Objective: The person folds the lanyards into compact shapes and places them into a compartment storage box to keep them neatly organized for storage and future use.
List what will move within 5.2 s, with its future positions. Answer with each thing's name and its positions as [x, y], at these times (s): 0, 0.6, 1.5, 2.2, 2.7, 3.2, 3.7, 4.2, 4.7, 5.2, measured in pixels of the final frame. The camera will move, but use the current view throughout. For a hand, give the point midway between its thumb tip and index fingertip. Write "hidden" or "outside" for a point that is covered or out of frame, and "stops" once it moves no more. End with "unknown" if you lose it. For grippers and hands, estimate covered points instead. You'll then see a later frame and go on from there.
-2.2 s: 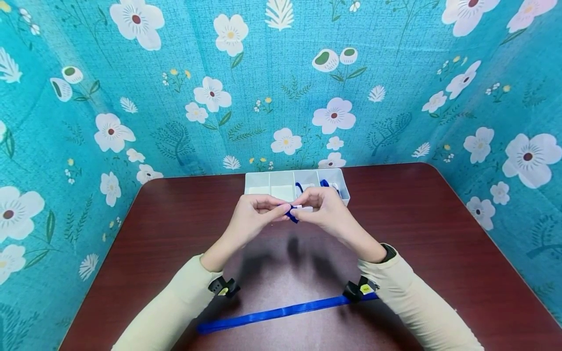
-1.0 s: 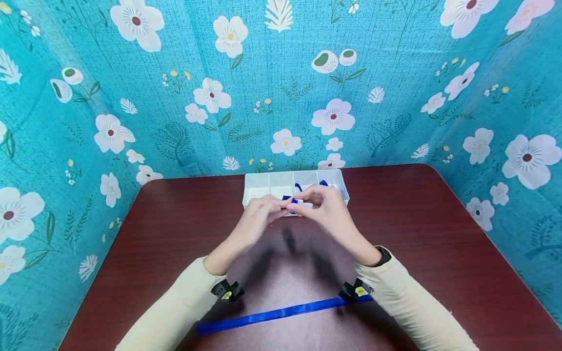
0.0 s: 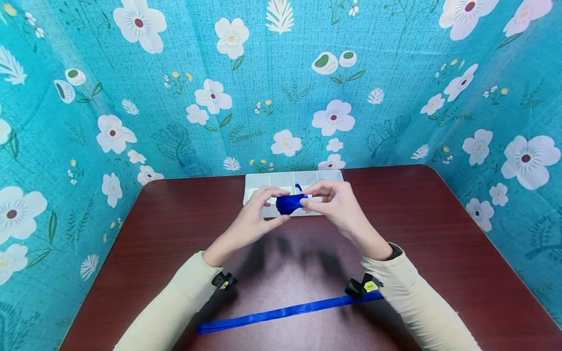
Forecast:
blue lanyard with white clip: [292, 203] [296, 203] [299, 208] [297, 209] [294, 208] [293, 207] [292, 205] [296, 200] [297, 194] [296, 192]
left hand: [294, 206] [289, 209] [286, 218] [284, 213] [284, 206] [286, 205] [292, 203] [298, 202] [299, 194] [293, 191]
right hand: [307, 199] [314, 197] [326, 202] [319, 205] [315, 205] [310, 205] [305, 205] [303, 202] [304, 196] [296, 195]

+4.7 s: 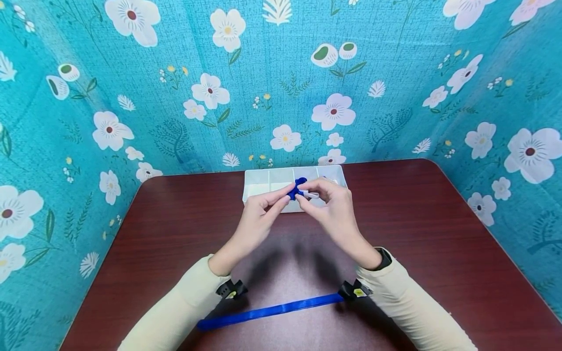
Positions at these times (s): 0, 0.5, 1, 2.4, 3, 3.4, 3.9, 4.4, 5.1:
blue lanyard with white clip: [296, 191] [295, 189] [296, 189] [300, 193] [296, 193] [298, 194] [304, 194] stops
left hand: [298, 191] [292, 188] [294, 191] [302, 195] [297, 194] [279, 184] [253, 175] stops
right hand: [303, 193] [295, 192] [300, 191] [309, 188] [305, 185] [306, 185] [311, 186] stops

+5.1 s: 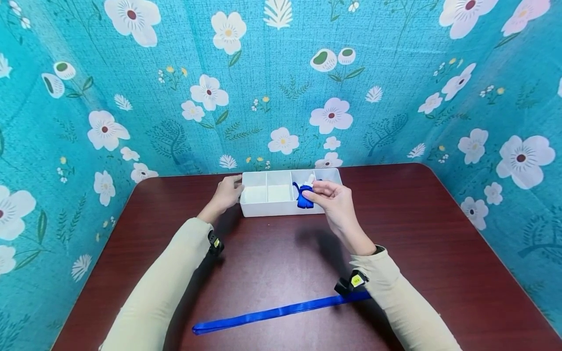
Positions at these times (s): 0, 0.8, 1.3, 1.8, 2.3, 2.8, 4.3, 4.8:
blue lanyard with white clip: [306, 196] [300, 187] [292, 182] [286, 184] [281, 187] [276, 193] [272, 195] [278, 193]
right hand: [312, 189] [304, 178] [297, 175] [291, 178] [286, 182] [282, 182] [274, 189] [279, 177]

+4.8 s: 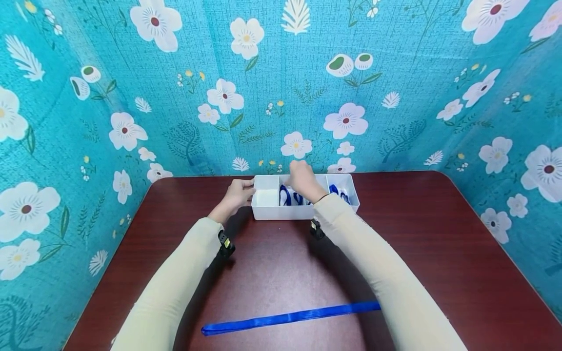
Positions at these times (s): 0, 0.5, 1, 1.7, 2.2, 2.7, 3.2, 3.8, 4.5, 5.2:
left hand: [260, 184] [260, 184] [259, 184] [256, 190] [268, 222] [254, 259] [241, 291] [227, 314] [222, 325] [214, 333]
right hand: [292, 181] [304, 179] [308, 186] [317, 207] [331, 232] [356, 260] [377, 282] [390, 301] [403, 306] [403, 306]

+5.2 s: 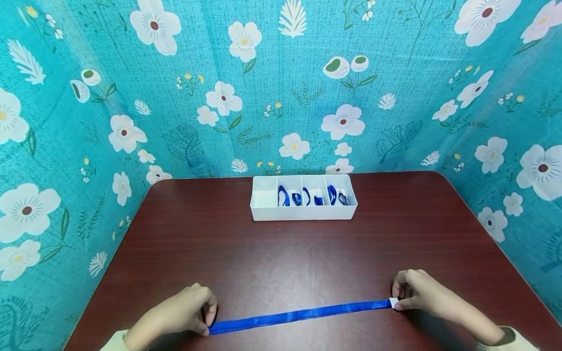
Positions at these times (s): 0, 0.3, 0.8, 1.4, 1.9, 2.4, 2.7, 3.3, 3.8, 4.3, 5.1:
blue lanyard with white clip: [301, 315] [301, 315] [301, 315] [301, 316] [302, 316] [302, 315] [302, 303] [302, 289] [302, 272] [301, 261] [301, 252]
left hand: [213, 333] [211, 334] [211, 334] [211, 332] [212, 332] [211, 322] [210, 310] [210, 290] [210, 270] [215, 250] [232, 228]
right hand: [401, 304] [400, 305] [400, 306] [401, 307] [401, 309] [400, 307] [401, 301] [402, 290] [401, 272] [396, 256] [381, 234]

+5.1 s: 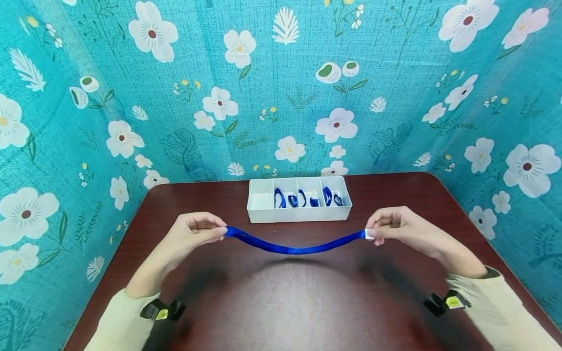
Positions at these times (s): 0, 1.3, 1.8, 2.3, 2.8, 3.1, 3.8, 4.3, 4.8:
blue lanyard with white clip: [296, 251] [297, 254] [295, 256] [293, 256] [297, 252] [296, 246] [289, 239] [288, 234] [295, 239]
left hand: [228, 229] [265, 219] [281, 221] [293, 222] [298, 222] [300, 220] [299, 218] [299, 215] [302, 213]
right hand: [374, 232] [341, 225] [323, 223] [310, 222] [307, 222] [306, 219] [305, 217] stops

